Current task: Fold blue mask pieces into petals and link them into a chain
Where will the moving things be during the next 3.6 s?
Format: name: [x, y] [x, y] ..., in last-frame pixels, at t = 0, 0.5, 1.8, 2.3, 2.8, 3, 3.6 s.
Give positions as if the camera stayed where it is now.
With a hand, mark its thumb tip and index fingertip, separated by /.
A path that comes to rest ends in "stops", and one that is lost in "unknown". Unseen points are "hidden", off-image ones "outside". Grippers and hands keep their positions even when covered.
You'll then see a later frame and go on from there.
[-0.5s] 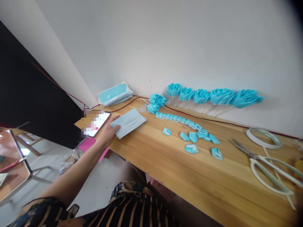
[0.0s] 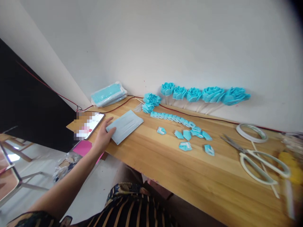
yellow glue gun: [290, 167] [290, 167] outside outside outside stops
thin pale stick: [265, 169] [265, 169] [265, 169] [265, 169] [268, 173] [280, 192] [294, 203]

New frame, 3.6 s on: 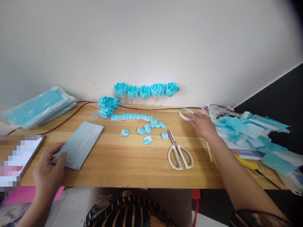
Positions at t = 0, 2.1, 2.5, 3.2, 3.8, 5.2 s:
stack of light blue mask sheets: [80, 145] [80, 144] [89, 140] [78, 151] [97, 145] [87, 138]
single light blue mask sheet: hidden hidden hidden [98, 140] [154, 120] [167, 114]
white tape roll: [187, 114] hidden hidden [170, 123] stops
left hand: [66, 151]/[64, 142] [104, 130]/[98, 128] [92, 124]/[91, 129] [105, 114]/[102, 125] [99, 137]/[98, 135] [83, 133]/[75, 133]

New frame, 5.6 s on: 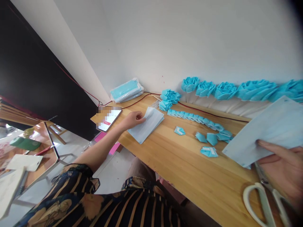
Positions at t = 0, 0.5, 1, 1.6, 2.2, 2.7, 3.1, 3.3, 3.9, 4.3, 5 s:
stack of light blue mask sheets: [147, 125] [170, 131] [184, 127] [178, 123] [178, 124] [170, 120] [170, 123] [172, 124] [175, 122] [175, 122] [143, 117]
single light blue mask sheet: [265, 131] [188, 136] hidden hidden hidden [185, 138] hidden hidden hidden hidden hidden
left hand: [145, 119]/[141, 120] [171, 125]/[172, 124] [174, 130]/[169, 124] [180, 134]/[179, 126] [173, 126]/[176, 127] [163, 117]/[171, 123] [163, 117]/[173, 124] [164, 120]/[174, 120] [175, 134]/[174, 130] [177, 134]/[175, 130] [143, 119]/[144, 115]
right hand: [250, 137]/[252, 133] [186, 138]/[183, 136] [181, 135]/[182, 125] [174, 128]/[175, 122] [190, 123]/[195, 122] [194, 127]/[195, 126] [182, 113]/[184, 114] [182, 113]/[185, 113] [180, 125]/[185, 114] [177, 129]/[181, 112] [276, 142]/[275, 131]

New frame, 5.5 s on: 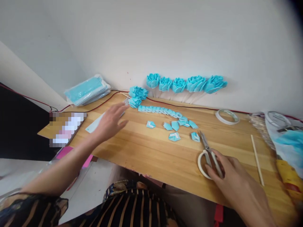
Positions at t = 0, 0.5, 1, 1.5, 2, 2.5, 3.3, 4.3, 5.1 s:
white-handled scissors: [209, 156] [220, 150] [234, 142] stops
chain of blue petals: [160, 111] [160, 111] [168, 111] [164, 127] [160, 127] [157, 127] [155, 129] [140, 127] [140, 127]
folded blue petal: [151, 125] [151, 125] [151, 125] [151, 125] [151, 133] [168, 150] stops
folded blue petal: hidden hidden hidden [191, 125] [191, 125] [195, 135] [196, 137] [196, 136] [188, 125]
left hand: [126, 119]/[128, 107] [154, 120]/[159, 113] [160, 113]/[167, 106] [157, 128]/[165, 121] [147, 133]/[143, 134] [165, 149]/[166, 148] [174, 132]/[175, 129] [173, 124]/[175, 118] [185, 131]/[181, 133]

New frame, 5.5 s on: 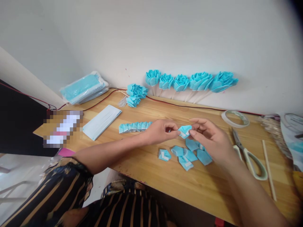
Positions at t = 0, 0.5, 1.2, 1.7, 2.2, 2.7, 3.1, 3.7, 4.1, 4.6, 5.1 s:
folded blue petal: [185, 131] [180, 129] [178, 129] [178, 130] [179, 130] [182, 129] [181, 132] [179, 132] [180, 132] [181, 132] [177, 127]
right hand: [189, 130]/[188, 122] [189, 130]/[189, 125] [185, 133]/[179, 133] [185, 133]/[180, 133] [186, 132]/[180, 133] [187, 131]/[188, 123] [183, 134]/[182, 125] [185, 133]/[182, 125] [184, 134]/[181, 126] [186, 132]/[182, 124] [186, 132]/[181, 130]

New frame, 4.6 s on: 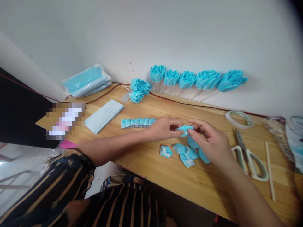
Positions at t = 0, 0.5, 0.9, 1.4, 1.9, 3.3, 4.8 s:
folded blue petal: [185, 130] [181, 124] [181, 126] [182, 127] [182, 127] [184, 124] [182, 123]
left hand: [185, 133]/[179, 134] [183, 126]/[178, 129] [184, 129]/[180, 132] [184, 130]/[181, 132] [185, 130]/[181, 133] [185, 126]/[180, 129] [181, 125]/[177, 127]
right hand: [190, 130]/[186, 122] [190, 130]/[185, 127] [188, 130]/[183, 130] [188, 130]/[183, 131] [189, 130]/[184, 131] [193, 125]/[189, 117] [191, 128]/[188, 128]

